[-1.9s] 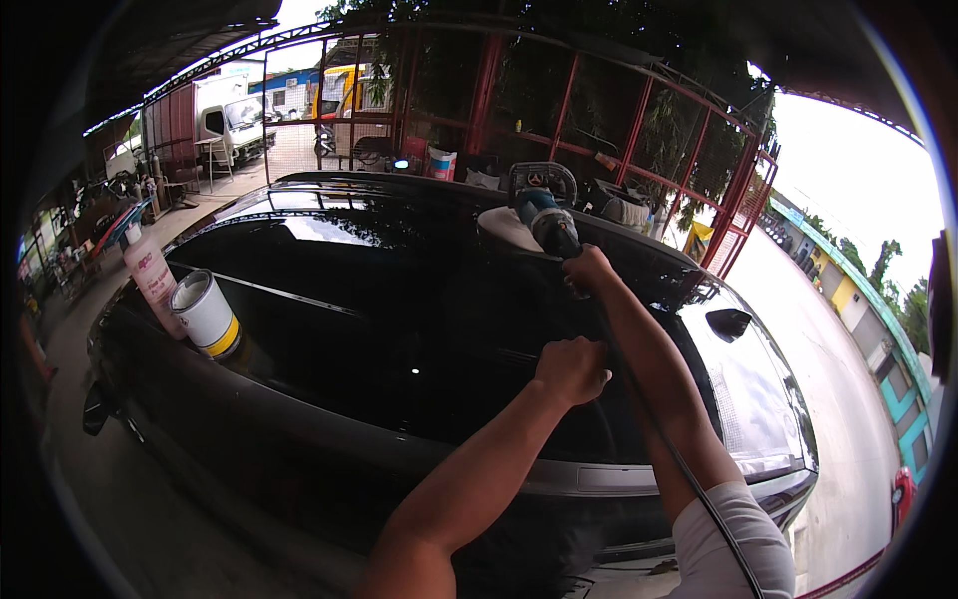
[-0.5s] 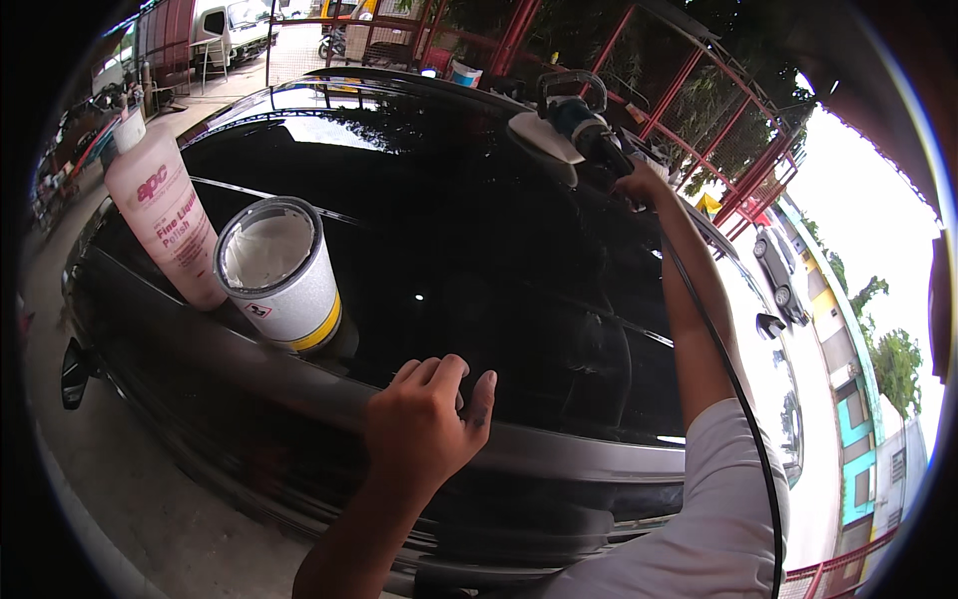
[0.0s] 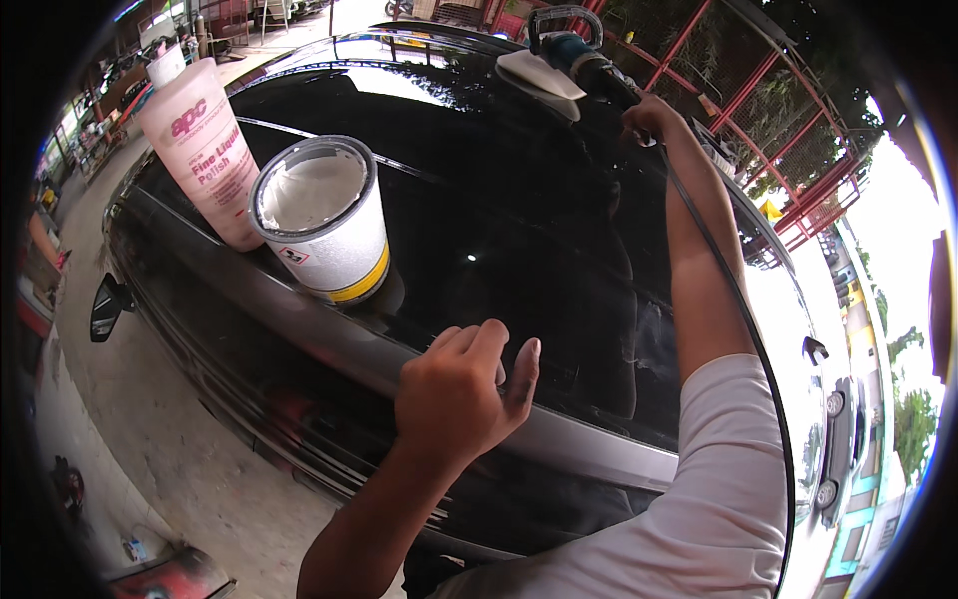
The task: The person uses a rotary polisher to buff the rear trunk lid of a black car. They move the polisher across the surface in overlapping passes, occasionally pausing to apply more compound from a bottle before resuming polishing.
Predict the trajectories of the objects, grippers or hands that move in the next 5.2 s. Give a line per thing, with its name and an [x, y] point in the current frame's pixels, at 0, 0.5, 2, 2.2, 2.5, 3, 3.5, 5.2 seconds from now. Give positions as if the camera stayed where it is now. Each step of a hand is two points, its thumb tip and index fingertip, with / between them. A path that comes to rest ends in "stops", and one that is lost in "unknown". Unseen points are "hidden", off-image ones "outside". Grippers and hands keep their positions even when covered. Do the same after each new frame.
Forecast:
teal rotary polisher with white pad: [572, 63] [702, 153] [609, 86] [551, 66] [539, 75] [757, 232] [828, 369] [706, 286]
left hand: [530, 344]/[499, 353] [521, 329]/[490, 346] [539, 329]/[498, 343] [531, 331]/[492, 347] [535, 328]/[497, 347] [509, 307]/[471, 320] [498, 297]/[454, 315] [508, 296]/[462, 301]
right hand: [628, 120]/[624, 112] [743, 235]/[743, 231] [604, 134]/[611, 140] [548, 112]/[557, 120] [574, 163]/[580, 144] [732, 319]/[743, 291] [797, 413]/[813, 402] [660, 398]/[666, 360]

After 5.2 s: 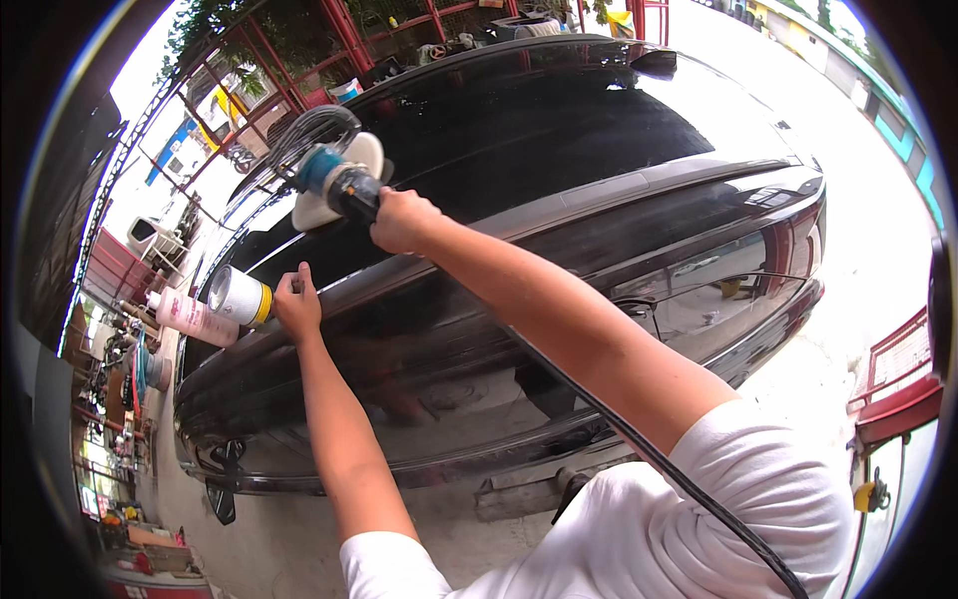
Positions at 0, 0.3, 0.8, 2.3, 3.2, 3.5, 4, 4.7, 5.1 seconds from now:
teal rotary polisher with white pad: [329, 174] [483, 103] [692, 84] [302, 225] [295, 218] [289, 219] [310, 210] [422, 173] [608, 117]
left hand: [305, 259]/[303, 278] [351, 239]/[360, 250] [694, 90]/[694, 106] [312, 219]/[335, 210] [300, 221]/[321, 205] [301, 215]/[321, 202] [307, 223]/[345, 206] [430, 180]/[449, 168] [607, 110]/[628, 117]
right hand: [381, 225]/[388, 206] [542, 172]/[538, 153] [732, 162]/[735, 147] [391, 281]/[394, 239] [375, 286]/[360, 223] [375, 281]/[364, 221] [378, 313]/[373, 240] [549, 266]/[534, 220] [715, 220]/[696, 193]

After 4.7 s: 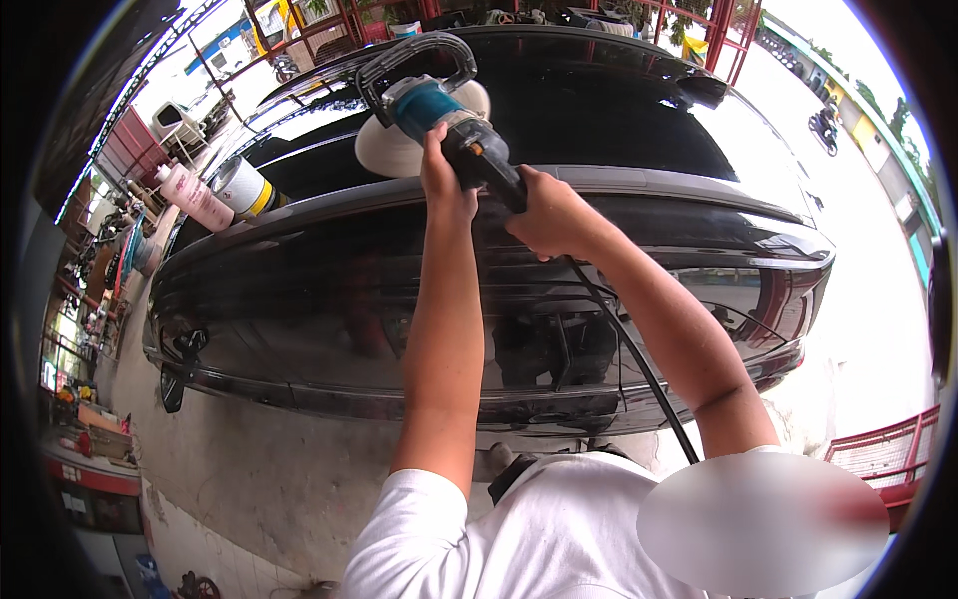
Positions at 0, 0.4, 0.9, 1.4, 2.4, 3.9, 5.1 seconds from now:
teal rotary polisher with white pad: [431, 114] [618, 110] [755, 147] [578, 100] [549, 100] [586, 106] [413, 100]
left hand: [437, 123]/[459, 118] [620, 105]/[641, 117] [769, 155]/[764, 160] [599, 94]/[596, 103] [580, 90]/[565, 107] [613, 105]/[596, 114] [432, 86]/[439, 91]
right hand: [519, 222]/[520, 181] [696, 231]/[686, 203] [793, 256]/[797, 239] [680, 195]/[677, 172] [663, 198]/[667, 174] [689, 206]/[690, 187] [521, 155]/[521, 137]

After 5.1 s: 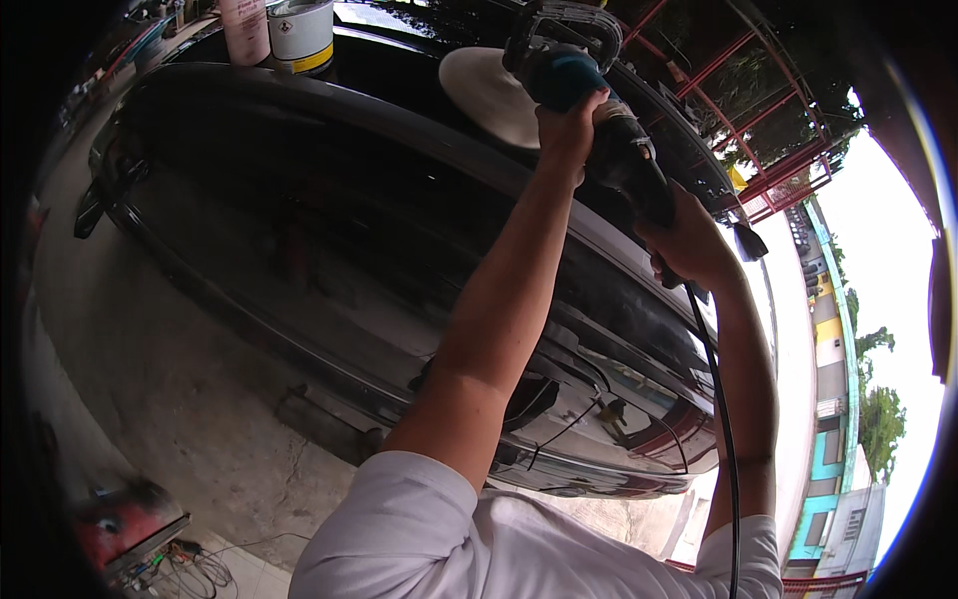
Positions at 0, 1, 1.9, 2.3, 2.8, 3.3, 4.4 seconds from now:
teal rotary polisher with white pad: [572, 85] [581, 131] [470, 67] [365, 31] [535, 106] [384, 28] [729, 250]
white open can with yellow stripe: [301, 34] [301, 34] [162, 25] [188, 23] [206, 28] stops
left hand: [599, 89]/[588, 95] [338, 34]/[252, 9] [175, 14]/[148, 15] [203, 17]/[160, 25] [228, 27]/[184, 27] [218, 38]/[178, 43] [734, 258]/[730, 270]
right hand: [639, 227]/[646, 208] [644, 288]/[661, 247] [553, 211]/[577, 158] [452, 141]/[468, 100] [584, 265]/[618, 217] [404, 143]/[455, 116] [705, 378]/[722, 360]

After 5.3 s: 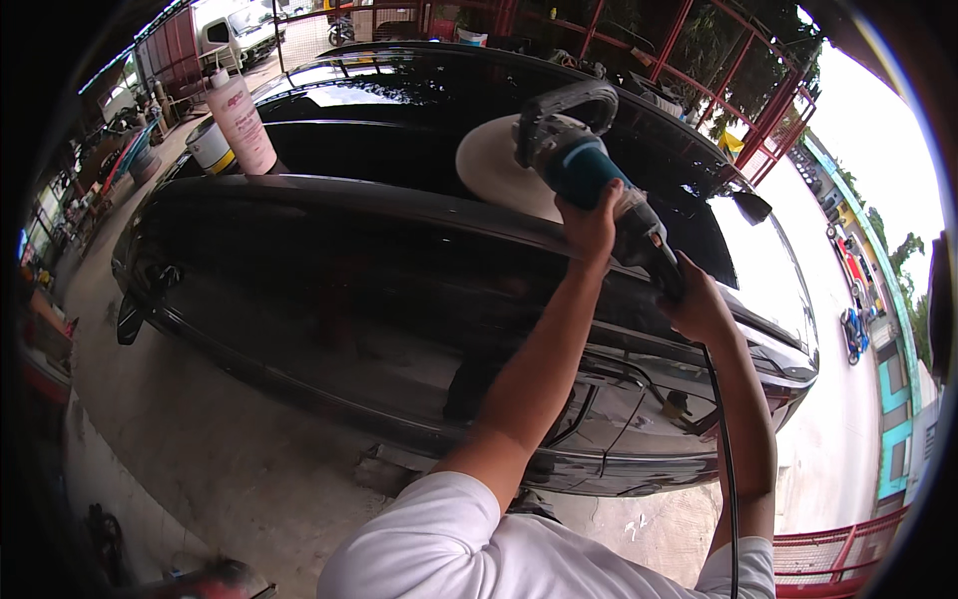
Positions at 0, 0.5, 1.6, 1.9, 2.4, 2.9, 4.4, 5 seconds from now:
teal rotary polisher with white pad: [578, 169] [386, 131] [824, 320] [816, 299] [761, 222] [818, 278] [803, 253] [780, 232]
left hand: [610, 184]/[578, 181] [384, 121]/[412, 122] [828, 329]/[821, 323] [817, 303]/[809, 300] [750, 213]/[748, 221] [818, 275]/[812, 284] [804, 250]/[807, 260] [792, 234]/[770, 236]
right hand: [666, 301]/[667, 263] [464, 234]/[472, 193] [811, 402]/[820, 385] [808, 384]/[813, 372] [774, 302]/[781, 287] [814, 325]/[823, 322] [809, 305]/[818, 303] [801, 296]/[810, 289]

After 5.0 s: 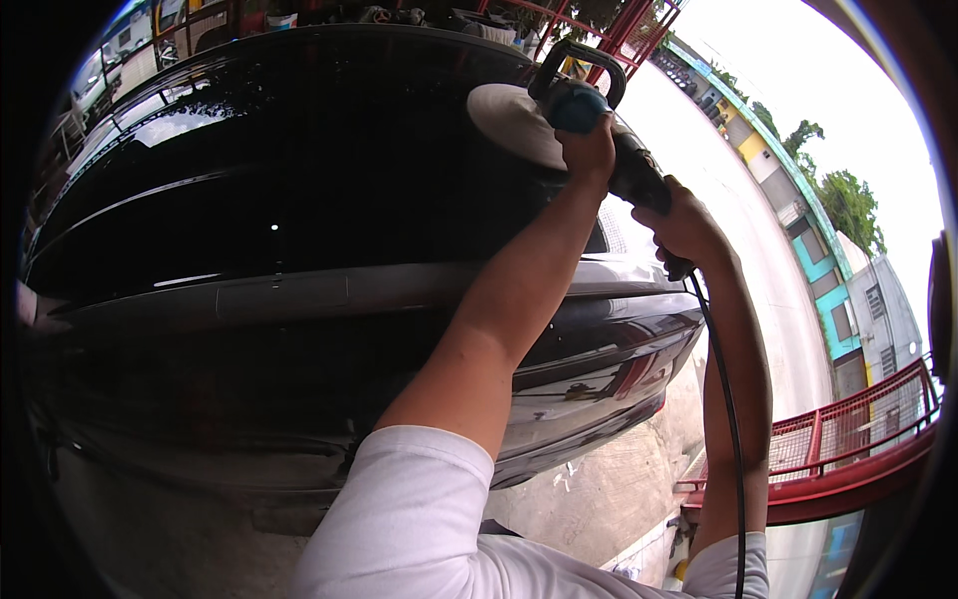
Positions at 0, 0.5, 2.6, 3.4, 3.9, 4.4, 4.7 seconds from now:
teal rotary polisher with white pad: [578, 114] [630, 143] [116, 558] hidden hidden hidden hidden
pink liquid polish bottle: hidden hidden hidden hidden hidden [97, 336] [340, 400]
left hand: [606, 112]/[573, 126] [638, 137]/[645, 152] unknown
right hand: [638, 212]/[658, 194] [652, 227]/[677, 221] [244, 598]/[238, 566] unknown

